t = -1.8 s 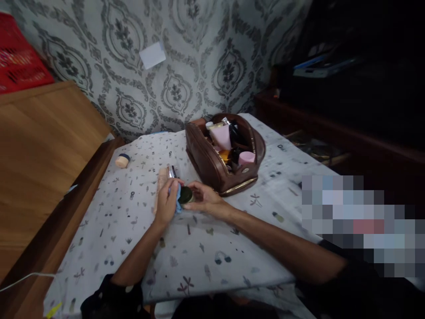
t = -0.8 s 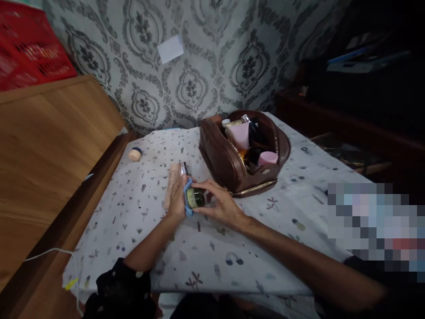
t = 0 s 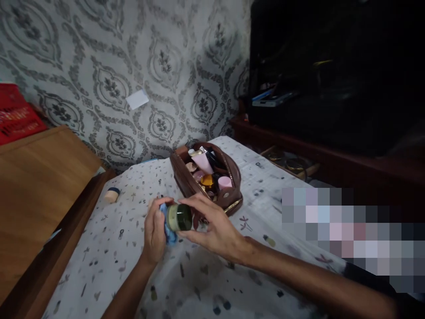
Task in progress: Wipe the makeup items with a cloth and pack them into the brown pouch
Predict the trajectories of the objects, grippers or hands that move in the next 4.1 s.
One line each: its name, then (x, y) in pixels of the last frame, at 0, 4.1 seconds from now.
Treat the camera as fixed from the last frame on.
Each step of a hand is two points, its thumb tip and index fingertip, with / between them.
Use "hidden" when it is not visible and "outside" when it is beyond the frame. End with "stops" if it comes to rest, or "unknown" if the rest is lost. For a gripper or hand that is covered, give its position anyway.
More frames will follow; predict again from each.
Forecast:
blue cloth: (168, 228) (191, 203)
left hand: (161, 206)/(170, 200) (185, 197)/(195, 184)
right hand: (178, 231)/(175, 202) (186, 178)/(184, 174)

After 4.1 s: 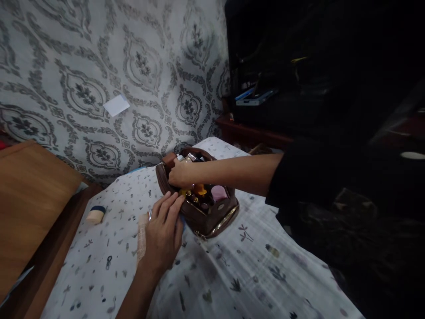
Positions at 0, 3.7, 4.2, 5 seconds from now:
left hand: (176, 214)/(185, 197) (175, 214)/(185, 195) (174, 216)/(184, 196) (97, 216)/(99, 207)

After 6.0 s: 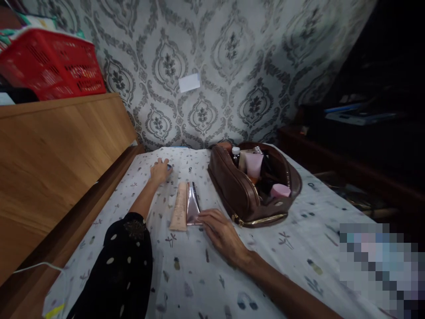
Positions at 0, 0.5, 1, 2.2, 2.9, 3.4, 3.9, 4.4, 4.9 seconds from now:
blue cloth: (169, 167) (165, 186) (175, 207) (195, 226) (184, 216) (199, 202) (192, 207) (192, 213) (192, 212)
beige bottle with navy cap: (159, 172) (165, 177) (182, 198) (209, 236) (203, 234) (215, 231) (210, 221) (209, 228) (207, 226)
left hand: (171, 169)/(168, 164) (169, 177)/(166, 174) (175, 186)/(175, 187) (204, 223)/(208, 214) (183, 195)/(189, 201) (195, 205)/(202, 198) (209, 223)/(202, 199) (209, 224)/(205, 205) (201, 210)/(203, 203)
right hand: (205, 223)/(194, 222) (204, 225)/(194, 222) (196, 220)/(192, 205) (205, 226)/(200, 222) (203, 230)/(203, 212) (215, 212)/(207, 215) (212, 215)/(208, 203) (214, 210)/(210, 217) (203, 224)/(205, 207)

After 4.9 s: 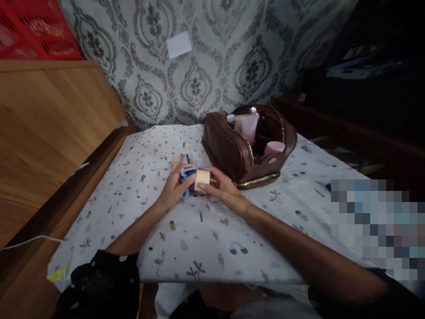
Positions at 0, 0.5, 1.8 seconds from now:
blue cloth: (186, 177) (195, 174) (190, 179)
left hand: (195, 174)/(197, 169) (201, 185)/(201, 168) (199, 187)/(201, 171)
right hand: (197, 185)/(199, 173) (203, 172)/(196, 188) (205, 180)/(197, 175)

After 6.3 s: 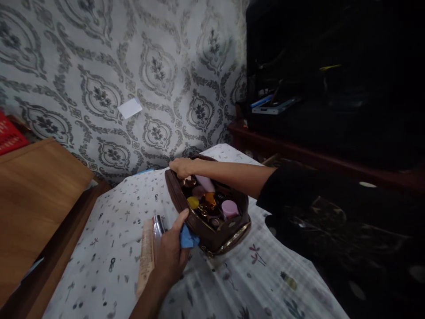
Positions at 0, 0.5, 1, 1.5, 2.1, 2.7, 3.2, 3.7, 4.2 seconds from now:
right hand: (183, 181)/(173, 175) (186, 174)/(177, 171) (185, 172)/(177, 170) (185, 177)/(176, 170) (201, 209)/(202, 213) (201, 211)/(198, 217) (200, 199)/(198, 209) (205, 188)/(197, 193) (204, 208)/(205, 208)

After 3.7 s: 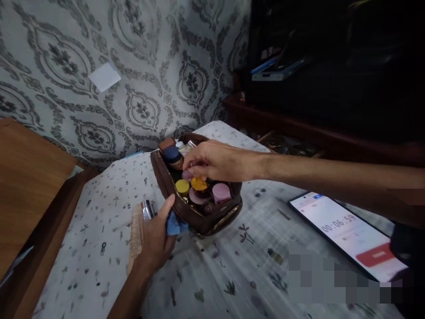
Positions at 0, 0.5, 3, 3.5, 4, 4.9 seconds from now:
blue cloth: (175, 224) (175, 225) hidden (105, 229) (115, 252) hidden
shiny metallic tube: (148, 211) (148, 211) (148, 211) (155, 224) (160, 256) (166, 256)
right hand: (193, 170)/(185, 176) (194, 191)/(194, 192) (145, 249)/(143, 226) (135, 252)/(147, 239) (132, 293)/(157, 277) (144, 285)/(152, 276)

